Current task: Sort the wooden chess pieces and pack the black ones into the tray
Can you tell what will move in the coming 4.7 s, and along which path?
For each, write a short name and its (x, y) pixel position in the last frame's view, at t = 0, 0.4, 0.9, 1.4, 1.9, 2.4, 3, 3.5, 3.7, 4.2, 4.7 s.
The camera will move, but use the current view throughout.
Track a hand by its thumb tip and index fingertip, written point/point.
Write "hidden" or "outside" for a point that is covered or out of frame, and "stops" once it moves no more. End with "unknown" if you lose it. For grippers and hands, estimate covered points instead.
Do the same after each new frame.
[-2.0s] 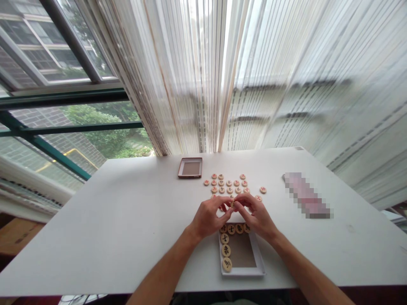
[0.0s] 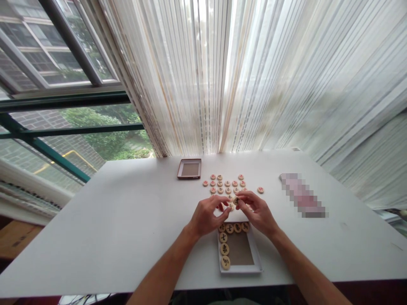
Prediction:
round wooden chess piece with black character: (235, 200) (259, 220) (252, 229) (254, 227) (256, 229) (243, 230) (241, 230) (242, 231) (243, 230) (235, 233) (230, 237)
left hand: (229, 210)/(231, 202) (226, 216)/(230, 214) (225, 253)/(232, 248) (221, 247)/(227, 243) (219, 248)/(224, 241) (218, 247)/(224, 241) (221, 254)/(227, 242) (220, 254)/(227, 240) (219, 253)/(226, 239) (218, 251)/(227, 242) (218, 248)/(226, 242)
right hand: (238, 201)/(236, 195) (265, 225)/(260, 220) (254, 236)/(254, 225) (256, 234)/(257, 229) (257, 233)/(258, 226) (244, 236)/(246, 231) (242, 234)/(240, 227) (242, 235)/(241, 229) (243, 234)/(240, 229) (236, 234)/(235, 231) (233, 235)/(228, 233)

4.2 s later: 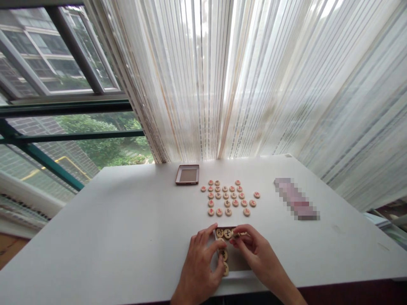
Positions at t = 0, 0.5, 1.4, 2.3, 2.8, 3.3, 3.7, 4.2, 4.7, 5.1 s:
round wooden chess piece with black character: (234, 237) (229, 242) (229, 243) (238, 232) (230, 237) (230, 243) (230, 246) (230, 244) stops
left hand: (217, 256)/(227, 247) (218, 254)/(226, 247) (222, 257)/(222, 238) (233, 237)/(231, 232) (232, 240)/(234, 236) (223, 258)/(229, 250) (222, 256)/(228, 254) stops
right hand: (235, 238)/(234, 235) (232, 240)/(227, 238) (231, 244)/(228, 243) (246, 241)/(243, 233) (236, 241)/(232, 237) (231, 242)/(231, 243) (234, 241)/(233, 246) (234, 248)/(234, 252) (233, 246)/(234, 251) (234, 249)/(233, 250)

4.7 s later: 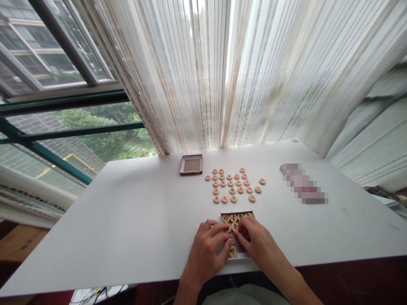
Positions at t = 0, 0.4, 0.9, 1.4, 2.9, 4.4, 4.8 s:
round wooden chess piece with black character: (221, 171) (221, 171) (221, 171) (221, 171) (222, 167) (235, 192) (236, 192)
left hand: (229, 240)/(234, 239) (229, 240)/(234, 238) (224, 233)/(229, 229) (223, 186)/(227, 183) (223, 166)/(221, 166) (238, 196)/(238, 187) (236, 196)/(235, 189)
right hand: (239, 230)/(240, 235) (241, 233)/(239, 234) (270, 220)/(267, 219) (275, 217)/(271, 220) (275, 216)/(271, 219) (241, 197)/(237, 191) (240, 198)/(236, 189)

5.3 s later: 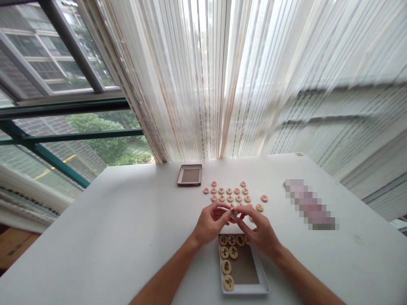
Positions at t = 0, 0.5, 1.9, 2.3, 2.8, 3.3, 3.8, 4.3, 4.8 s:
round wooden chess piece with black character: (234, 213) (234, 213) (234, 214) (235, 215) (235, 214) (231, 211) (237, 212) (246, 227) (252, 241)
left hand: (231, 212)/(231, 209) (232, 213)/(232, 210) (233, 220)/(234, 210) (233, 222)/(235, 213) (233, 221)/(235, 213) (231, 215)/(230, 212) (229, 220)/(233, 212) (229, 224)/(231, 223) (232, 224)/(233, 223)
right hand: (238, 218)/(233, 210) (237, 218)/(234, 209) (238, 218)/(234, 210) (237, 217)/(237, 213) (238, 216)/(237, 211) (234, 220)/(233, 215) (239, 216)/(237, 210) (245, 228)/(245, 224) (252, 249)/(248, 233)

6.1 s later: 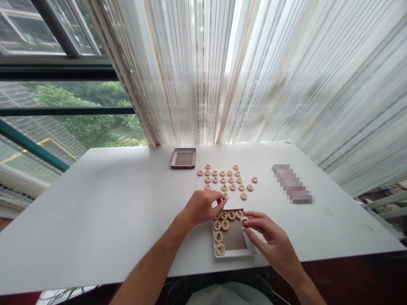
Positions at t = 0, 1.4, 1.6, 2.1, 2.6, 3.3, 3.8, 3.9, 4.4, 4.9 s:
round wooden chess piece with black character: (245, 221) (235, 228) (235, 227) stops
round wooden chess piece with black character: (215, 173) (215, 173) (215, 173) (215, 173) (215, 173) (215, 173) (215, 173) (215, 172) (211, 169) (224, 181)
left hand: (224, 202)/(226, 202) (227, 211)/(227, 209) (227, 212)/(227, 210) (228, 211)/(227, 211) (227, 209)/(228, 209) (213, 178)/(218, 175) (218, 172)/(218, 173) (218, 171)/(219, 172) (219, 171)/(217, 170) (228, 186)/(229, 179)
right hand: (248, 230)/(244, 225) (238, 225)/(236, 229) (239, 224)/(237, 228) (239, 230)/(237, 230) (241, 226)/(239, 225) (267, 218)/(263, 213) stops

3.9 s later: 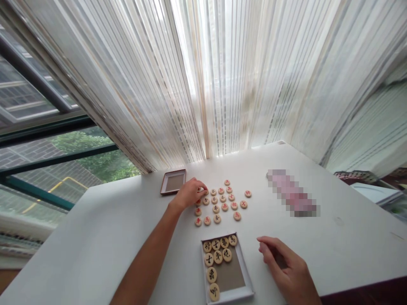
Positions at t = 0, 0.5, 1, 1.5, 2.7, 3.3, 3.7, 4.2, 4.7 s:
round wooden chess piece with black character: (205, 192) (202, 189) (208, 206) (213, 214) (213, 214) (212, 213) (214, 213) (214, 218) (213, 218)
left hand: (207, 192)/(209, 192) (208, 191)/(207, 190) (210, 213)/(212, 203) (213, 224)/(213, 216) (209, 217)/(212, 210) (210, 220)/(211, 210) (211, 222)/(212, 211) (215, 225)/(215, 214) (213, 226)/(215, 214)
right hand: (263, 246)/(259, 243) (262, 246)/(258, 243) (261, 245)/(257, 241) (217, 220)/(209, 218) (215, 220)/(210, 212) (215, 219)/(211, 210) (216, 217)/(214, 212) (215, 216)/(214, 214) (215, 217)/(216, 216)

